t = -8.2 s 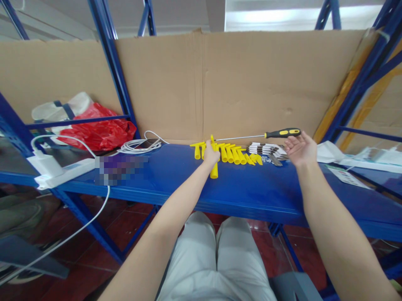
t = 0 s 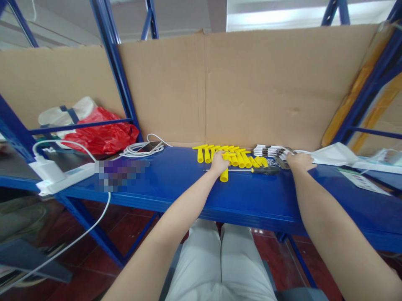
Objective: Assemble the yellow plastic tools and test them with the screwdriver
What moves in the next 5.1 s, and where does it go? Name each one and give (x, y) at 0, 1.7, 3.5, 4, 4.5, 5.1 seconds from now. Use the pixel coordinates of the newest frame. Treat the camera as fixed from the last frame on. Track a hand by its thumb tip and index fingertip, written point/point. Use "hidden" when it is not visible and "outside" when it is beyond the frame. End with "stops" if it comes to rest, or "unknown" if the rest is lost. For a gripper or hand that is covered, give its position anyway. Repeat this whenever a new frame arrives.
yellow plastic scraper: (225, 167) (225, 167) hidden (205, 150) (233, 157) (247, 166)
black and white card sleeve: hidden (251, 140) (243, 137) (230, 151) (231, 149) (234, 143)
left hand: (226, 162)/(226, 152) (227, 145)/(229, 140) unknown
right hand: (288, 154)/(296, 156) (266, 142)/(267, 137) (252, 141)/(256, 148) (242, 151)/(248, 157) (240, 148)/(246, 154) (242, 147)/(246, 147)

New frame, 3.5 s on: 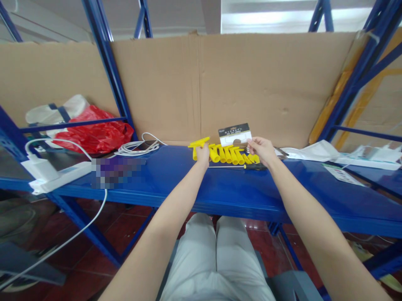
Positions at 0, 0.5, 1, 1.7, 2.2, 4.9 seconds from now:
yellow plastic scraper: hidden (200, 148) (227, 154) (240, 163) (240, 166) hidden
black and white card sleeve: (235, 135) (223, 148) (224, 147) (227, 142) (223, 153) hidden
right hand: (244, 139)/(248, 146) (234, 149)/(240, 154) (233, 146)/(239, 152) (235, 145)/(239, 145) (227, 162)/(227, 154) unknown

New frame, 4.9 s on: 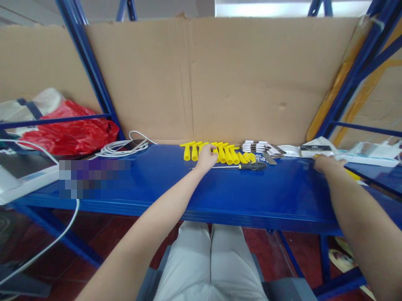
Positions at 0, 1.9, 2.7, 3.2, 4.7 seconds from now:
yellow plastic scraper: (187, 151) (184, 148) (200, 129) (204, 131) (218, 153)
metal scraper blade: hidden hidden hidden (272, 155) (233, 144)
left hand: (213, 154)/(217, 149) (189, 146)/(188, 142) (202, 137)/(199, 136) (206, 139)/(203, 137) (224, 155)/(220, 154)

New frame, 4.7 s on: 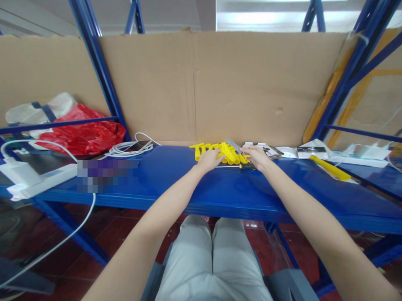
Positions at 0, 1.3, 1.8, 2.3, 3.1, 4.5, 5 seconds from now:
yellow plastic scraper: (220, 154) (216, 157) (215, 162) stops
metal scraper blade: (234, 145) (229, 151) (231, 152) (233, 153) (241, 161) (236, 157) (236, 157)
left hand: (225, 156)/(221, 155) (223, 157)/(224, 147) (227, 160)/(231, 154) (226, 160)/(232, 152) (231, 163)/(238, 156) (228, 161)/(232, 155) (227, 160)/(233, 154)
right hand: (236, 147)/(242, 151) (232, 157)/(235, 160) (230, 157)/(234, 160) (229, 158)/(236, 159) (235, 153)/(237, 155) (248, 160)/(243, 155) (248, 159)/(242, 157)

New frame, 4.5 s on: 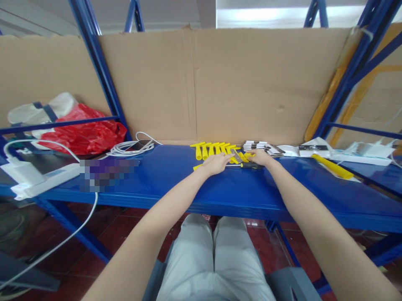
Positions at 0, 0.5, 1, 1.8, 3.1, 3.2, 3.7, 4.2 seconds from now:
small yellow cover plate: hidden (248, 153) (253, 140) (251, 145) (244, 145) (242, 144) (234, 151) (234, 154)
left hand: (229, 160)/(233, 154) (229, 159)/(234, 153) (229, 159)/(234, 153) (228, 159)/(235, 153) (229, 158)/(233, 152) (229, 158)/(232, 150) (228, 158)/(228, 146) (228, 158)/(231, 153)
right hand: (249, 159)/(245, 154) (250, 158)/(243, 156) (251, 142)/(248, 143) (251, 144)/(252, 144) (242, 144)/(247, 146) (240, 144)/(246, 145) (231, 150)/(237, 152) (229, 150)/(238, 151)

